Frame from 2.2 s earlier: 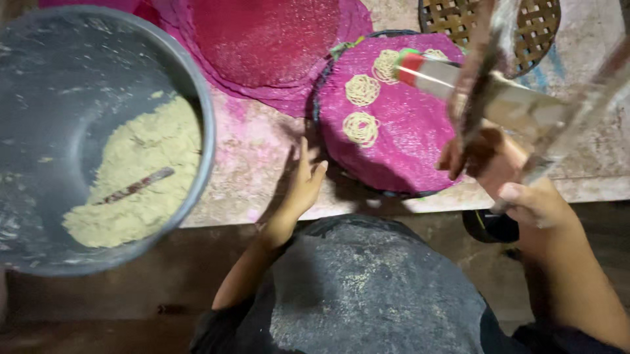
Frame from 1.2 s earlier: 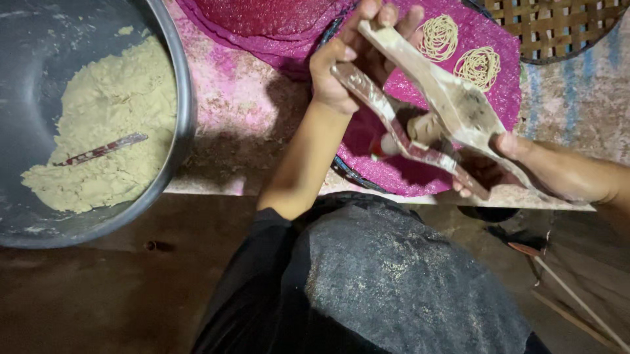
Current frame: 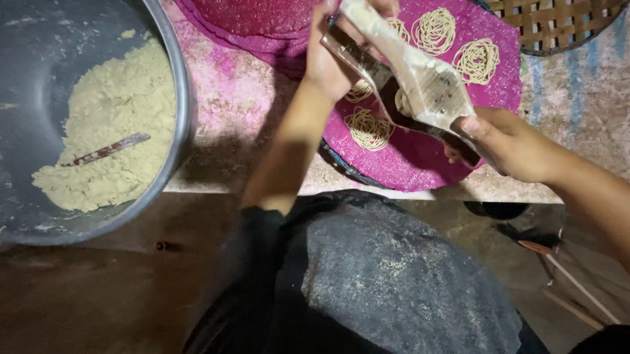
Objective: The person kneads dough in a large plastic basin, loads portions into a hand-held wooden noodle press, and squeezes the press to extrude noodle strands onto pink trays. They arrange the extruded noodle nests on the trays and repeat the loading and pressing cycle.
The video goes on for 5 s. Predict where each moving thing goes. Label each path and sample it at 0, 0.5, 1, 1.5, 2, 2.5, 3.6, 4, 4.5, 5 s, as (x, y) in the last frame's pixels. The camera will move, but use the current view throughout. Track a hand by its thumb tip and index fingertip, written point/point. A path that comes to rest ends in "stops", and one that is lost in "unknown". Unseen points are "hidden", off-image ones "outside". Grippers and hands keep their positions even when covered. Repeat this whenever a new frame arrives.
wooden noodle press: (425, 93) (454, 78) (464, 68) (465, 50) (466, 38) (481, 33) (462, 104) (472, 105) (479, 89) (506, 96)
left hand: (328, 5)/(371, 11) (332, 99)/(331, 85) outside outside outside (395, 5)/(398, 13) (370, 2)/(399, 34) (387, 4)/(413, 30) (413, 64)/(428, 67) outside/(470, 5)
right hand: (470, 119)/(456, 149) (501, 109)/(467, 140) (513, 89)/(494, 130) (502, 74)/(499, 121) (502, 65)/(493, 106) (510, 65)/(497, 93) (498, 128)/(491, 151) (510, 126)/(502, 146) (512, 122)/(500, 144) (543, 115)/(523, 154)

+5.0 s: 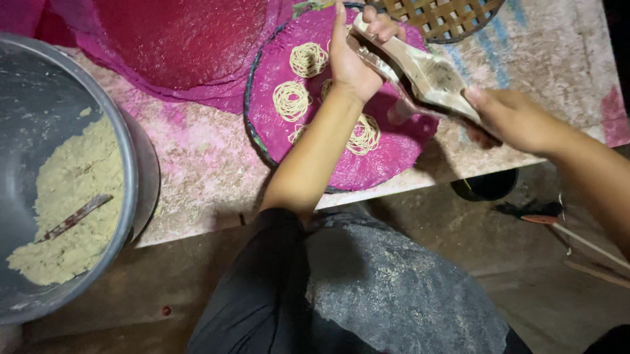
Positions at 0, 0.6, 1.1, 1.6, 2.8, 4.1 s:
wooden noodle press: (427, 81) (423, 64) (425, 54) (447, 35) (137, 246) (233, 175)
pink round mesh sheet: (345, 98) (345, 98) (345, 98) (345, 98) (345, 98) (354, 85)
left hand: outside/(367, 16) outside/(360, 8) outside (385, 47)/(376, 37) (172, 250)/(167, 234) (253, 134)/(230, 117)
right hand: (466, 89)/(466, 128) (455, 75)/(459, 102) (462, 68)/(469, 97) (471, 53)/(472, 79) (426, 157)/(437, 134) (444, 90)/(448, 90)

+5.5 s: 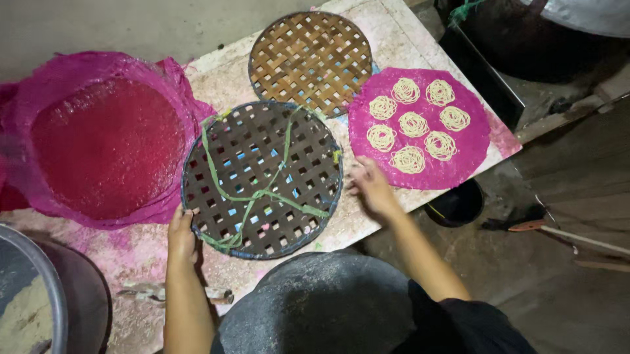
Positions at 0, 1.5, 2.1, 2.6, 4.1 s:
wooden noodle press: (175, 294) (175, 294) (178, 285) (194, 247) outside
dark red round mesh sheet: (108, 148) (249, 156) (246, 175) stops
left hand: (190, 205)/(192, 190) (277, 204)/(274, 208) (188, 279)/(154, 276) (183, 289)/(153, 283) outside
right hand: (354, 168)/(355, 156) (381, 199)/(389, 183) (256, 225)/(245, 215) (212, 269)/(192, 251) outside

